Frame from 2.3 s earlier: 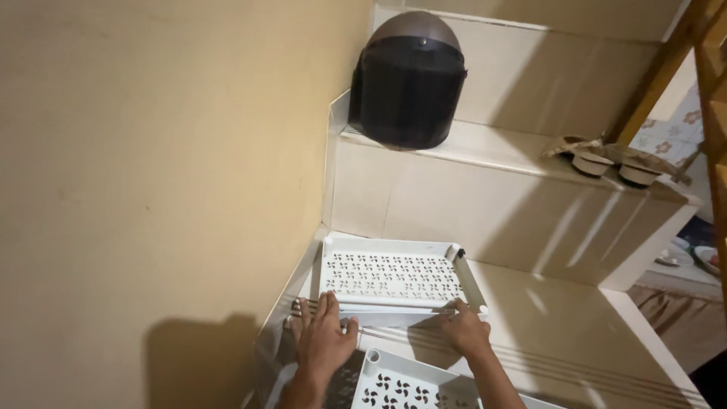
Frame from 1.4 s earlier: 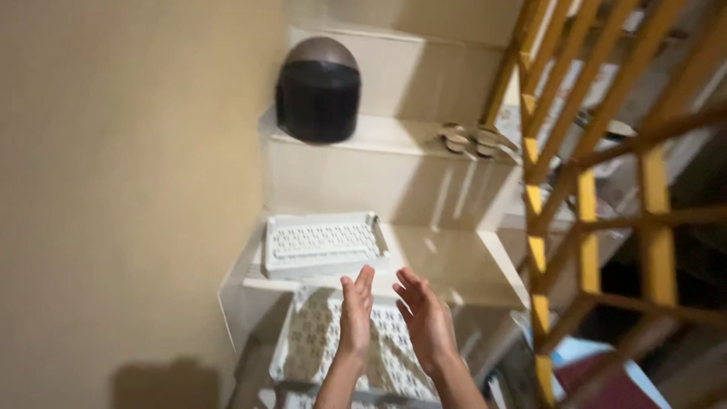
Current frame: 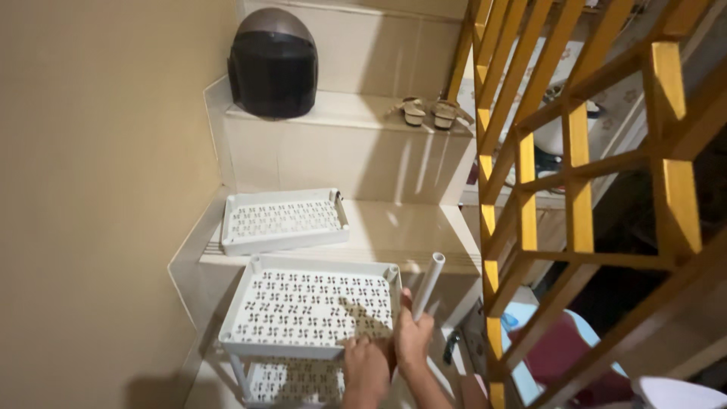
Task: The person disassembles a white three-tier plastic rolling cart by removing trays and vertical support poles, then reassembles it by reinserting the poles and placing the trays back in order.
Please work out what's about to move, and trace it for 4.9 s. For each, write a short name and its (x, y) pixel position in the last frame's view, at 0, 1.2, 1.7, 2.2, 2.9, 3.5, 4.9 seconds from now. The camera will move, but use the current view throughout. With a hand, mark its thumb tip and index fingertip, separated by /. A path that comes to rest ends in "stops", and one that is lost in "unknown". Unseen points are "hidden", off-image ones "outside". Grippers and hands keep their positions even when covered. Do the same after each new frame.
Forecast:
white plastic support pole: (420, 300) (423, 294) (422, 294) (417, 298) (425, 298) (424, 298) (505, 151)
left hand: (387, 353)/(387, 351) (386, 349)/(390, 344) (392, 344)/(395, 335) (392, 344)/(388, 341) (393, 345)/(395, 340) (390, 345)/(394, 342) (404, 351)/(402, 343)
right hand: (404, 296)/(397, 316) (404, 290)/(402, 316) (405, 295)/(400, 317) (393, 301)/(395, 314) (398, 297)/(398, 313) (406, 294)/(403, 312) (445, 199)/(470, 216)

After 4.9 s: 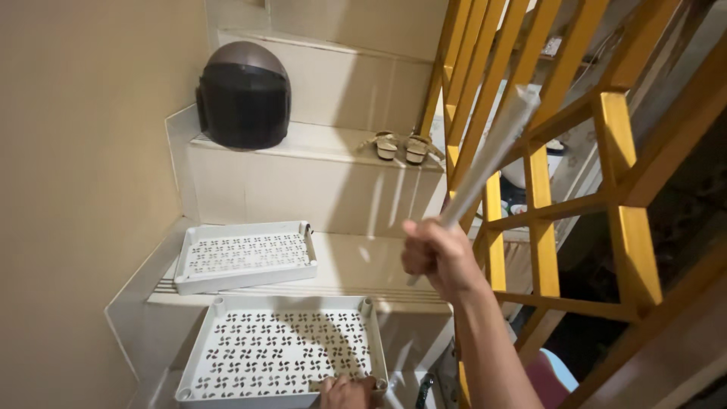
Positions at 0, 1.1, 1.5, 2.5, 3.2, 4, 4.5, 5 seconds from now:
white plastic rolling cart: (284, 354) (312, 349) stops
white plastic support pole: (471, 187) (265, 312) (256, 277) (250, 265) (252, 270) hidden hidden hidden
left hand: (375, 393)/(373, 383) (197, 300)/(197, 281) (138, 290)/(159, 272) (201, 271)/(189, 267) (197, 269)/(197, 266) (252, 339)/(276, 317) (238, 367)/(253, 332) (129, 370)/(160, 339)
right hand: (412, 236)/(438, 253) (330, 339)/(326, 332) (347, 273)/(334, 272) (308, 252)/(310, 257) (306, 242)/(303, 238) (372, 321)/(345, 315) (387, 349)/(362, 337) (297, 339)/(275, 333)

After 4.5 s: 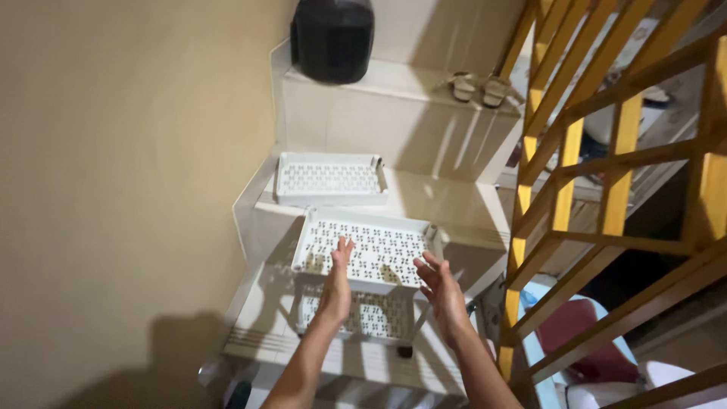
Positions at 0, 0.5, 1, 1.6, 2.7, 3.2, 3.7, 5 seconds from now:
white plastic rolling cart: (361, 275) (361, 275) (361, 275) (361, 275) (361, 275) (361, 275) (433, 270) (432, 295)
left hand: (334, 254)/(338, 236) (256, 246)/(268, 231) (260, 242)/(274, 230) (300, 242)/(301, 230) (318, 271)/(326, 264) (319, 227)/(331, 228) (349, 252)/(354, 248) (397, 237)/(380, 204)
right hand: (448, 263)/(425, 254) (373, 246)/(353, 241) (380, 251)/(360, 246) (428, 260)/(406, 256) (372, 244)/(363, 248) (348, 231)/(348, 228) (342, 246)/(342, 243) (444, 235)/(438, 228)

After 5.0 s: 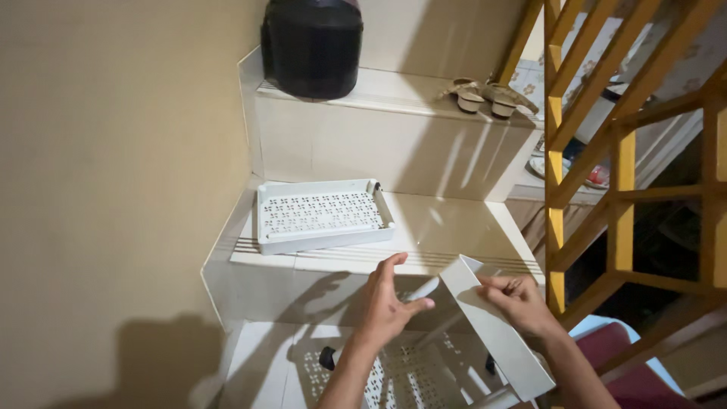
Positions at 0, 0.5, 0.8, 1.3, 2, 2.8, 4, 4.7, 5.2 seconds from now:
white plastic rolling cart: (454, 347) (463, 340) (460, 340) (464, 341) (437, 308) (418, 299) (419, 315) (423, 333) (423, 366)
left hand: (431, 305)/(401, 257) (438, 297)/(431, 285) (430, 290)/(430, 275) (404, 300)/(400, 278) (390, 299)/(388, 308) (369, 294)/(365, 308) (361, 332)/(357, 322) (392, 408)/(374, 354) (402, 385)/(372, 338)
right hand: (487, 293)/(475, 282) (487, 294)/(474, 284) (524, 262)/(494, 257) (429, 295)/(452, 283) (390, 317)/(404, 300) (366, 318)/(380, 294) (364, 292)/(371, 291) (392, 382)/(392, 357) (405, 342)/(411, 320)

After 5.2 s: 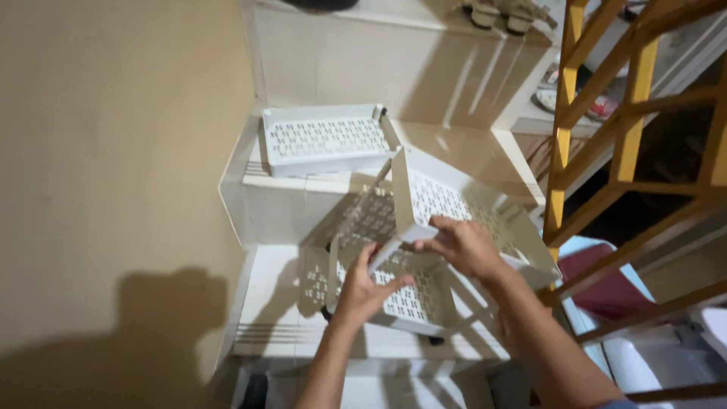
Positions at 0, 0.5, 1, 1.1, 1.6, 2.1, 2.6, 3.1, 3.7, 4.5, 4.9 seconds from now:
white plastic rolling cart: (437, 250) (426, 249) (427, 249) (426, 246) (439, 243) (434, 241) (435, 244) (432, 249) (421, 253) stops
left hand: (414, 279)/(384, 244) (418, 262)/(394, 232) (445, 246)/(427, 247) (444, 243)/(428, 242) (424, 238)/(417, 232) (415, 239)/(408, 242) (402, 242)/(397, 249) (363, 273)/(363, 262) (328, 282)/(310, 247) (492, 211)/(470, 183) (443, 211)/(423, 185)
right hand: (417, 243)/(422, 227) (424, 247)/(439, 235) (457, 245)/(461, 244) (453, 245)/(456, 237) (427, 244)/(447, 228) (424, 238)/(449, 221) (431, 243)/(456, 228) (382, 277)/(395, 263) (400, 262)/(409, 243) (533, 237)/(550, 220) (495, 230)/(507, 209)

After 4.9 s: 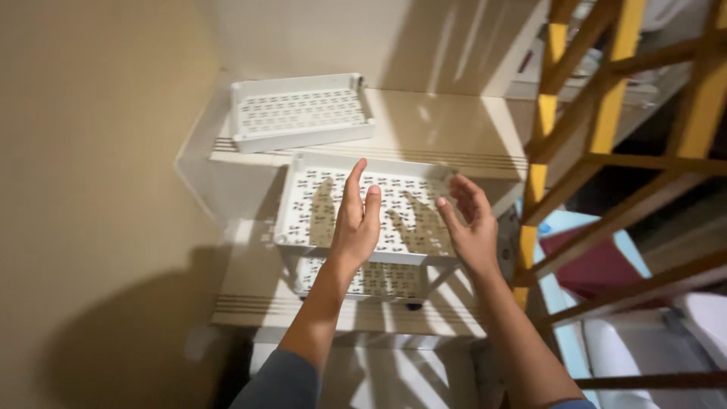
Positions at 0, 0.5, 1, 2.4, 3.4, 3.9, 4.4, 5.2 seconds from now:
white plastic rolling cart: (373, 227) (373, 227) (373, 227) (315, 245) (323, 248) (316, 249) (295, 240) (314, 222)
left hand: (375, 185)/(362, 159) (326, 193)/(312, 169) (403, 203)/(392, 186) (423, 237)/(414, 207) (361, 213)/(370, 183) (345, 215)/(351, 194) (382, 215)/(370, 213) (420, 229)/(411, 213)
right hand: (440, 203)/(457, 181) (431, 207)/(451, 187) (425, 260)/(438, 239) (442, 244)/(418, 238) (384, 206)/(385, 194) (361, 198)/(363, 198) (361, 210)/(369, 210) (397, 204)/(396, 200)

